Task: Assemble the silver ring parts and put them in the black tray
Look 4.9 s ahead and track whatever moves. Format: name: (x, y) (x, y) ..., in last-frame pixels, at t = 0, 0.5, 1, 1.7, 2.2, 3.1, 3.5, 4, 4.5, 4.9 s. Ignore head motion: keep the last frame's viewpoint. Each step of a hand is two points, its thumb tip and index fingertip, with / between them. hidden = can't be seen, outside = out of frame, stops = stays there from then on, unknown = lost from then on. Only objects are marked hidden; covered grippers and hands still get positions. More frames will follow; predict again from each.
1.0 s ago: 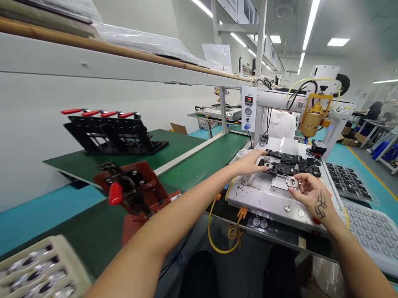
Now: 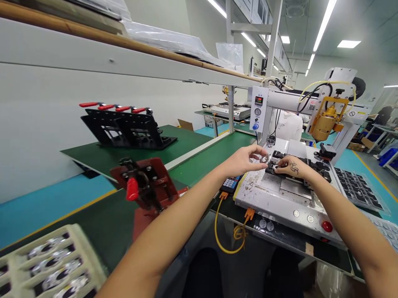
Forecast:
silver ring part: (275, 168) (282, 155) (282, 155) (282, 155) (282, 155) (282, 155) hidden hidden hidden hidden
silver ring part: (264, 159) (259, 175) (261, 225) (266, 251) (270, 246) (263, 252) (259, 255) (258, 257) (258, 261) (259, 264)
small round disc: hidden hidden hidden hidden hidden (285, 245) (282, 246) (277, 253) (271, 259) (260, 263)
clear plastic strip of discs: (267, 225) (267, 225) (267, 225) (289, 233) (288, 235) (276, 229) (276, 229) hidden hidden hidden
left hand: (266, 166)/(267, 156) (260, 183)/(260, 169) (264, 238)/(263, 220) (266, 267)/(269, 251) (270, 260)/(272, 245) (269, 266)/(264, 244) (261, 264)/(262, 243) (254, 255)/(262, 245) (256, 260)/(263, 247) (256, 261)/(264, 248)
right hand: (275, 170)/(278, 169) (284, 164)/(283, 163) (345, 233)/(353, 237) (273, 238)/(271, 233) (296, 261)/(292, 257) (285, 242)/(280, 236) (280, 244)/(282, 244) (277, 248)/(280, 253) (273, 255)/(278, 268) (264, 259)/(268, 269)

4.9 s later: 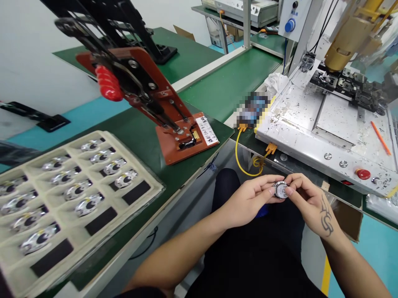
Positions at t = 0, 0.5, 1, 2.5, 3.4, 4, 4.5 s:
silver ring part: (280, 190) (281, 191) (279, 188) (264, 183) (206, 132) (194, 130) (176, 139)
silver ring part: (187, 142) (187, 142) (187, 142) (187, 142) (187, 142) (181, 138) (99, 147)
small round disc: (282, 190) (281, 191) (279, 186) (265, 181) (213, 130) (200, 130) (183, 138)
red toggle press handle: (109, 84) (109, 84) (109, 84) (109, 84) outside outside outside
left hand: (282, 190)/(287, 179) (284, 191)/(288, 179) (279, 195)/(285, 181) (268, 183)/(267, 181) unknown
right hand: (286, 188)/(288, 195) (286, 188)/(289, 196) (284, 188)/(290, 197) (269, 192)/(260, 172) (213, 140)/(212, 127) (196, 137)/(197, 130) (187, 142)/(181, 134)

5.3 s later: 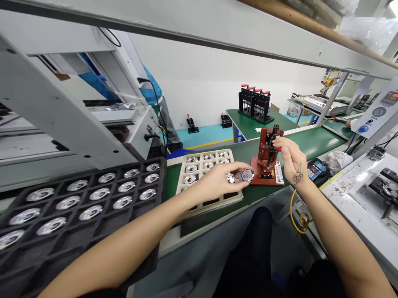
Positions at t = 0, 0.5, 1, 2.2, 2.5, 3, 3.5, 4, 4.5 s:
silver ring part: hidden hidden hidden hidden hidden hidden outside (387, 186) outside
silver ring part: (248, 175) (269, 190) (274, 197) (165, 210) (143, 213) (143, 213) hidden hidden hidden
silver ring part: (231, 178) (231, 178) (231, 178) (231, 178) (229, 181) (301, 196) (393, 227) outside outside
left hand: (245, 183)/(251, 172) (266, 196)/(273, 184) (274, 207)/(280, 191) (192, 184)/(195, 184) (231, 183)/(224, 183) (290, 192)/(294, 196) (368, 219)/(385, 212) (383, 192)/(384, 186) outside
right hand: (285, 149)/(272, 149) (289, 167)/(281, 155) (279, 196)/(276, 194) (283, 223)/(279, 218) (295, 227)/(291, 220) (307, 218)/(309, 194) (365, 229)/(371, 217) outside (392, 193)/outside

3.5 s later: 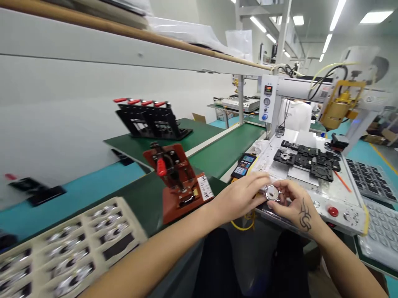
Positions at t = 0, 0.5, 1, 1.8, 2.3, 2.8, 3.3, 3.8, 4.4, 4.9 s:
silver ring part: (285, 156) (285, 155) (282, 137) (257, 156) (259, 202) (265, 222) (266, 223) (265, 226) (265, 223) (268, 222)
silver ring part: (272, 193) (337, 181) (292, 153) (282, 153) (283, 151) (283, 151) (283, 151) (283, 151) (283, 151) hidden
clear plastic strip of discs: hidden (280, 208) (280, 208) (280, 208) (280, 208) (282, 212) (285, 214) (291, 218) (291, 217) (287, 216)
left hand: (265, 194)/(271, 182) (285, 161)/(286, 155) (287, 144)/(285, 138) (262, 166)/(262, 154) (261, 211)/(261, 197) (266, 235)/(265, 221) (268, 236)/(267, 223) (266, 239)/(266, 226) (267, 234)/(266, 223) (270, 234)/(269, 222)
right hand: (270, 202)/(273, 188) (328, 187)/(331, 177) (288, 159)/(293, 156) (283, 155)/(285, 156) (363, 207)/(368, 210) (284, 226)/(279, 221) (274, 219)/(273, 212) (276, 227)/(269, 222) (284, 244)/(279, 240) (298, 224)/(296, 223)

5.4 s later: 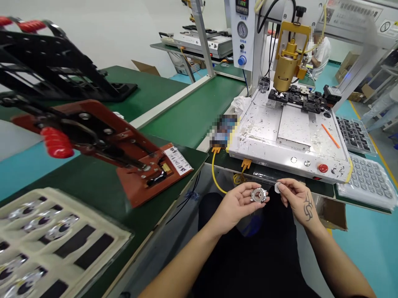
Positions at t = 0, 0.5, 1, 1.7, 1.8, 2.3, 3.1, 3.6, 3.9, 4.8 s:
silver ring part: (259, 195) (256, 197) (255, 200) (256, 202) (256, 202) (255, 199) (247, 195) (243, 196) (232, 198) (182, 170)
small round disc: (278, 188) (273, 195) (268, 198) (256, 202) (256, 203) (255, 198) (246, 196) (242, 196) (233, 199) (185, 169)
red toggle press handle: (57, 142) (57, 142) (57, 142) (57, 142) (57, 142) (57, 142) (57, 142) (57, 142) (57, 142) outside
left hand: (263, 206)/(259, 188) (253, 197)/(258, 187) (250, 201)/(258, 188) (252, 202)/(260, 189) (253, 203)/(260, 189) (256, 206)/(260, 191) (245, 199)/(248, 193) (242, 201)/(243, 198) (230, 201)/(233, 195) unknown
right hand: (278, 183)/(277, 183) (274, 192)/(277, 195) (270, 194)/(274, 202) (260, 198)/(264, 204) (260, 198)/(264, 205) (259, 198)/(265, 204) (247, 195)/(248, 193) (243, 201)/(244, 192) (238, 203)/(221, 193) (183, 182)/(184, 166)

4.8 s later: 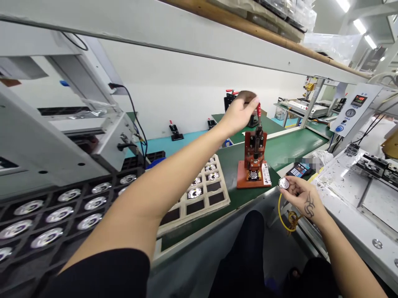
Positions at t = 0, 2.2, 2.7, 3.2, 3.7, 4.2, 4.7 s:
silver ring part: (284, 183) (254, 177) (254, 177) (254, 177) (254, 177) (254, 177) hidden
silver ring part: (254, 175) outside (67, 258) (74, 251) (74, 251) hidden hidden
silver ring part: (195, 193) (195, 193) (195, 193) (195, 193) (219, 186) (309, 201) (396, 214)
red toggle press handle: (258, 108) (260, 148) stops
left hand: (255, 100)/(256, 103) outside (86, 251)/(85, 259) (173, 198)/(173, 199) (216, 188)/(215, 190) (309, 202)/(312, 205) (361, 183)/(366, 172)

